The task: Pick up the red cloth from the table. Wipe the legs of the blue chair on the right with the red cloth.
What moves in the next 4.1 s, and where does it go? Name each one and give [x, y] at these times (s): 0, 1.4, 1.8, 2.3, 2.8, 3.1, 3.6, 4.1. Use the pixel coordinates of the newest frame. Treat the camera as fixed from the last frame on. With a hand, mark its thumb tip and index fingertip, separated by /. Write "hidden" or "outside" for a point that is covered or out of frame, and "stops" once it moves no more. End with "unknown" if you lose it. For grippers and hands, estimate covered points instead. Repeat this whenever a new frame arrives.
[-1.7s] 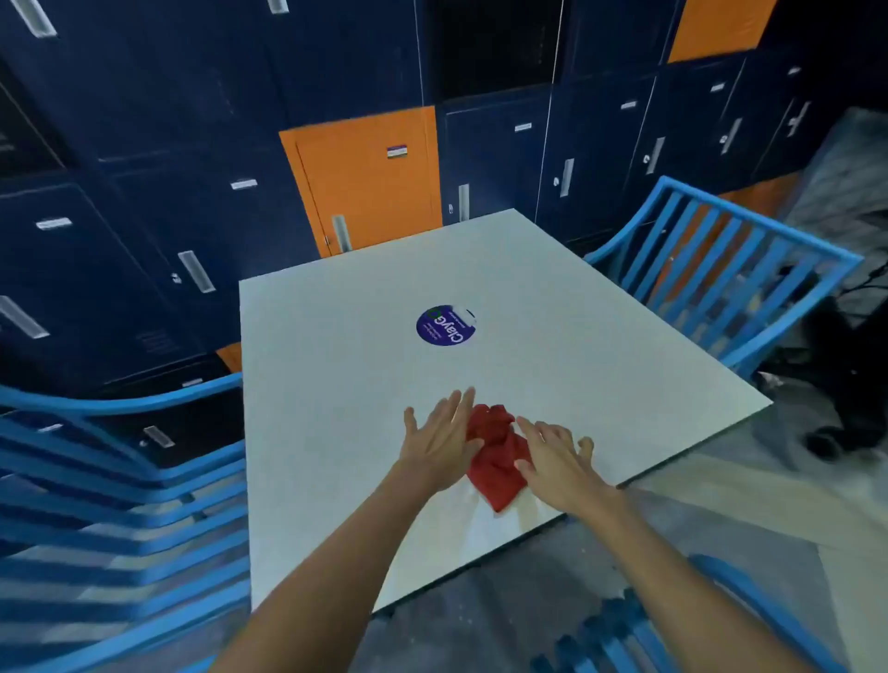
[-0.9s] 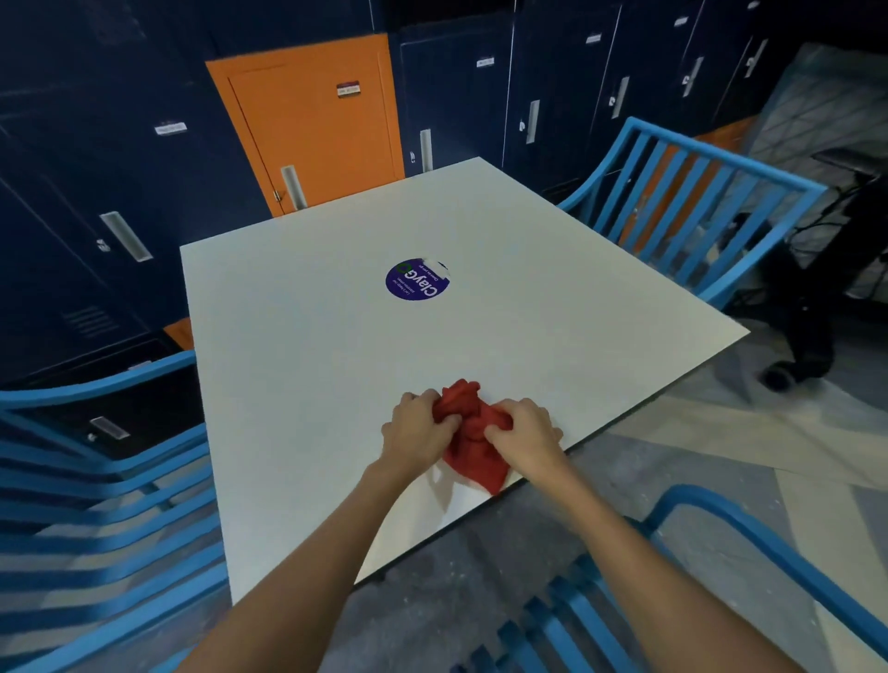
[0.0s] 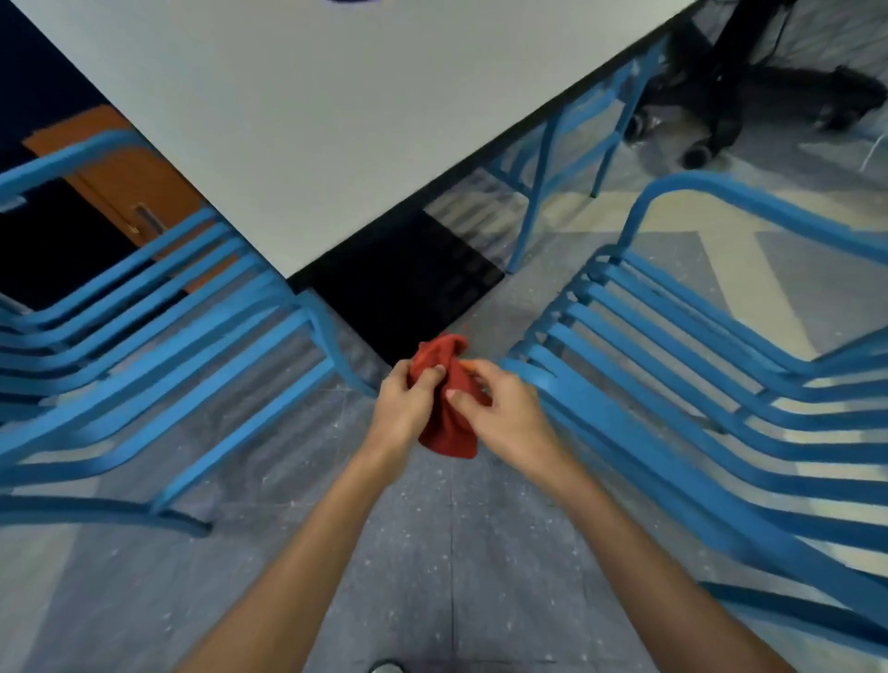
red cloth: [445, 397] [465, 454] [474, 450] [472, 450] [474, 452] [471, 454] [473, 455] [479, 456]
left hand: [438, 366]/[439, 368] [462, 446]/[459, 435] [472, 444]/[466, 435] [465, 440]/[462, 434] [469, 444]/[467, 436] [465, 444]/[463, 440] [467, 444]/[463, 437] [466, 441]/[465, 431]
right hand: [446, 391]/[448, 365] [485, 416]/[494, 401] stops

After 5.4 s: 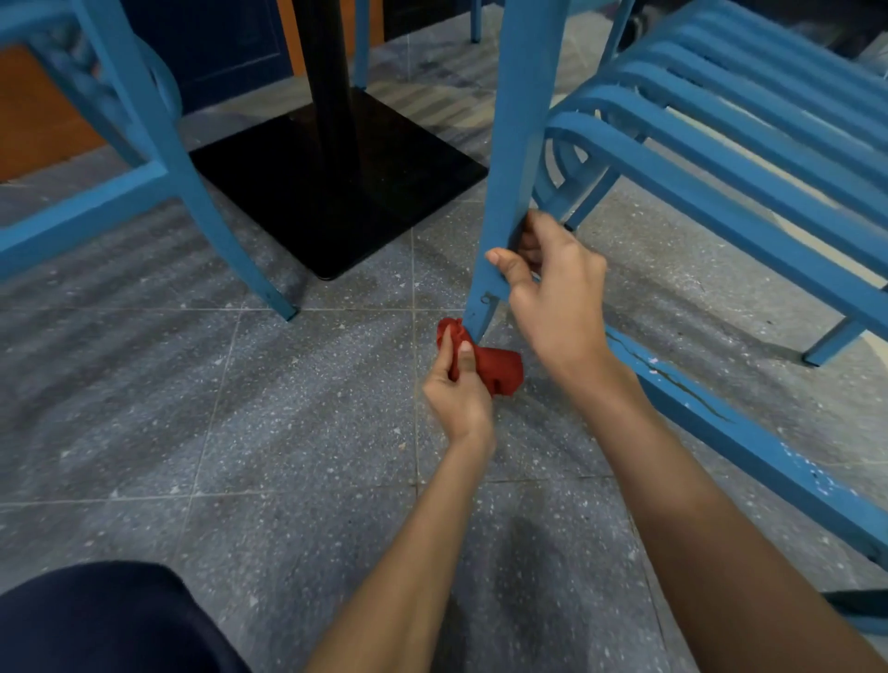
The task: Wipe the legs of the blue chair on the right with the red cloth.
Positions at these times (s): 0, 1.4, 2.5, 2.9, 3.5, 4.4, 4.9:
red cloth: [479, 359] [483, 350] [492, 326] [481, 340] [480, 312] [475, 298] [481, 300]
left hand: [465, 344]/[451, 329] [472, 331]/[458, 307] [475, 297]/[463, 272] [470, 318]/[457, 294] [487, 319]/[461, 272] [478, 314]/[457, 263] [488, 314]/[464, 262]

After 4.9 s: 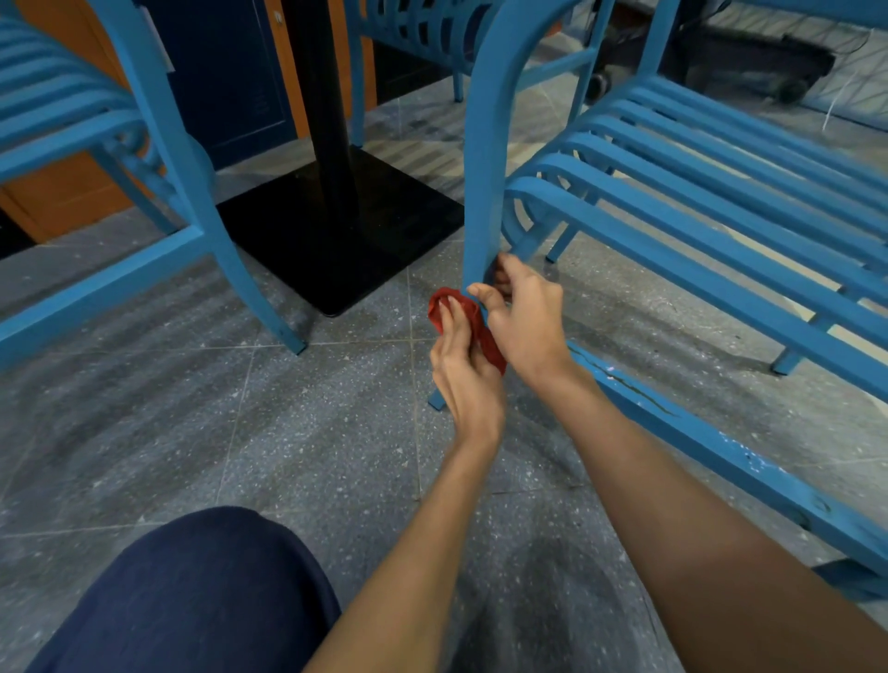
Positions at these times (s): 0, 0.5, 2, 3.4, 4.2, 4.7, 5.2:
red cloth: [466, 326] [478, 345] [467, 333] [439, 423] [435, 433] [434, 423] [439, 414]
left hand: [473, 337]/[451, 295] [483, 333]/[455, 306] [468, 326]/[446, 302] [454, 350]/[464, 323] [467, 327]/[481, 313] [465, 330]/[479, 305] [464, 332]/[477, 306]
right hand: [476, 281]/[483, 268] [476, 281]/[484, 269] [476, 282]/[485, 275] [462, 394]/[460, 385] [453, 407]/[448, 400] [461, 399]/[456, 383] [466, 392]/[464, 372]

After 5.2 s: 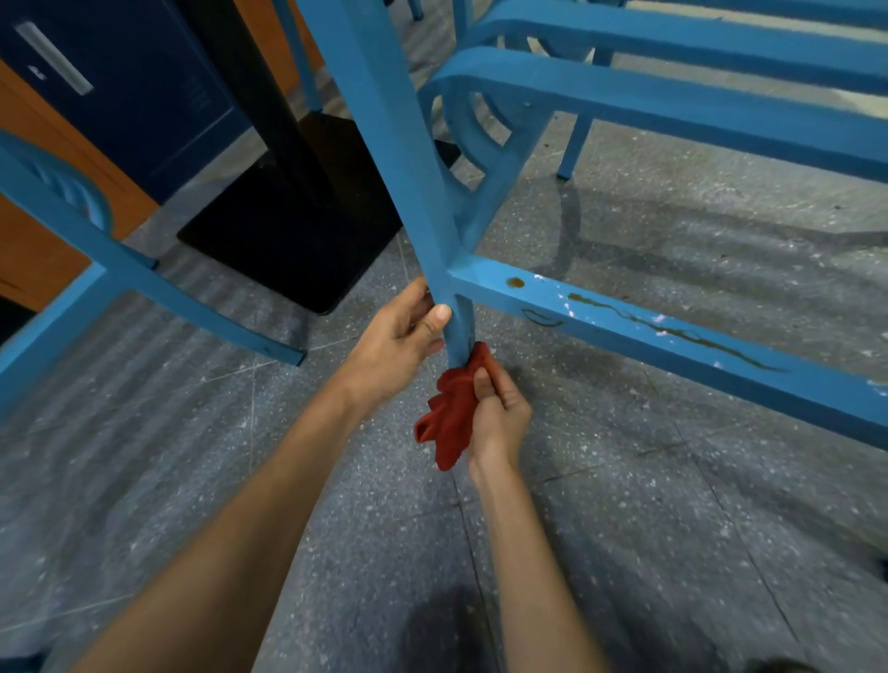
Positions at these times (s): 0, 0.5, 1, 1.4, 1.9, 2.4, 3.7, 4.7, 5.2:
red cloth: [454, 408] [455, 398] [452, 393] [467, 391] [448, 399] [441, 409] [444, 373] [444, 365] [442, 353]
left hand: [446, 309]/[457, 268] [465, 263]/[458, 215] [462, 264]/[461, 225] [462, 266]/[459, 225] [459, 264]/[455, 223] [457, 267]/[452, 225] [455, 267]/[452, 226] [454, 265]/[452, 230] [456, 268]/[455, 236]
right hand: [480, 374]/[473, 350] [485, 362]/[476, 339] [478, 354]/[473, 332] [483, 352]/[466, 334] [475, 362]/[454, 355] [466, 364]/[458, 357] [467, 323]/[466, 300] [449, 339]/[478, 312] [451, 318]/[472, 291]

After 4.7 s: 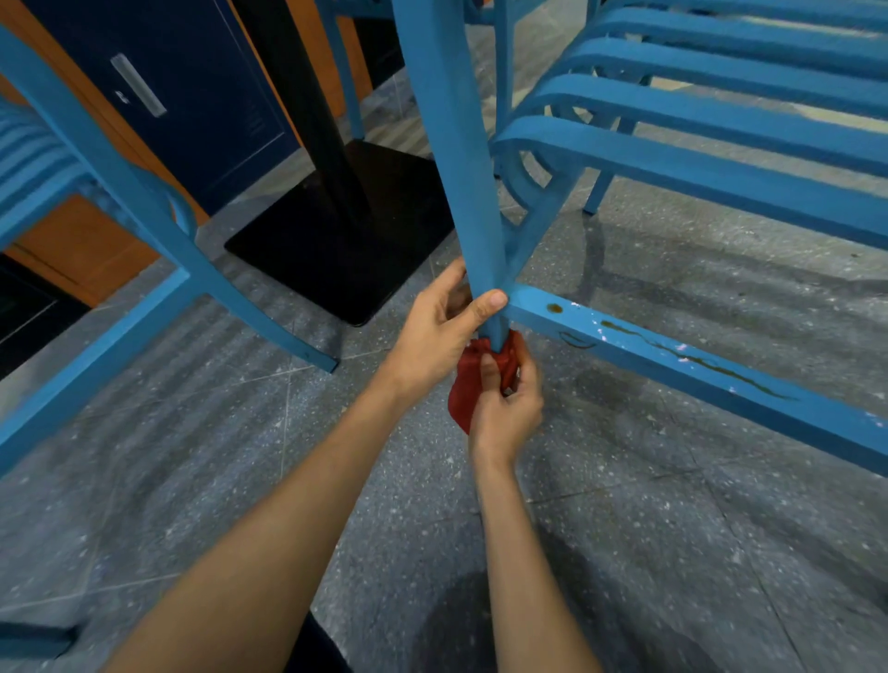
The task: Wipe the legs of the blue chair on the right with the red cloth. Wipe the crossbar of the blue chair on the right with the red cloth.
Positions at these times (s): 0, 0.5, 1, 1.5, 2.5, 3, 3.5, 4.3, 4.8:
red cloth: [479, 379] [481, 367] [474, 387] [492, 435] outside outside outside outside outside
left hand: [501, 290]/[499, 259] [502, 292]/[502, 265] [486, 310]/[494, 323] [516, 393]/[504, 403] outside/[885, 396] [757, 412]/[753, 342] [764, 403]/[749, 353] [775, 402]/[763, 348] [767, 406]/[758, 350]
right hand: [486, 356]/[512, 333] [491, 337]/[511, 313] [488, 366]/[511, 345] [503, 403]/[503, 383] outside outside outside outside outside

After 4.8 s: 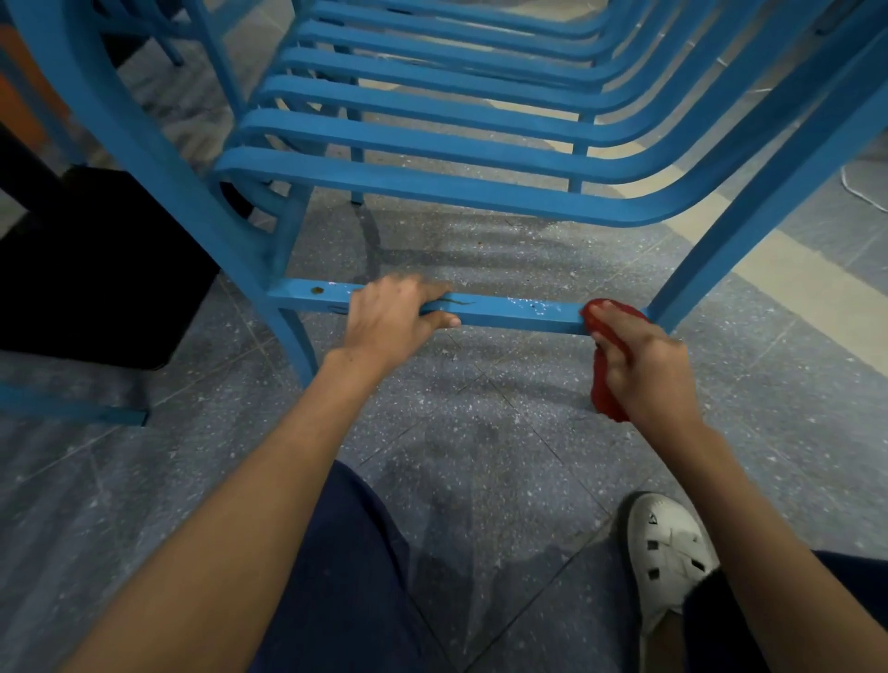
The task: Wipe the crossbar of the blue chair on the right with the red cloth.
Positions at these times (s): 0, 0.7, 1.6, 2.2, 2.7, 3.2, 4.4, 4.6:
red cloth: [610, 354] [581, 348] [549, 348] [534, 347] [510, 343] [499, 330] [435, 324] [483, 329]
left hand: [459, 313]/[451, 281] [457, 313]/[446, 278] [458, 314]/[447, 282] [458, 316]/[445, 279] [459, 316]/[446, 281] [408, 306]/[400, 257] [382, 307]/[373, 279] [384, 307]/[374, 278]
right hand: [603, 334]/[594, 311] [585, 295]/[580, 303] [536, 326]/[529, 304] [516, 319]/[517, 297] [489, 334]/[486, 302] [470, 297]/[468, 295] [415, 315]/[414, 280] [473, 319]/[459, 293]

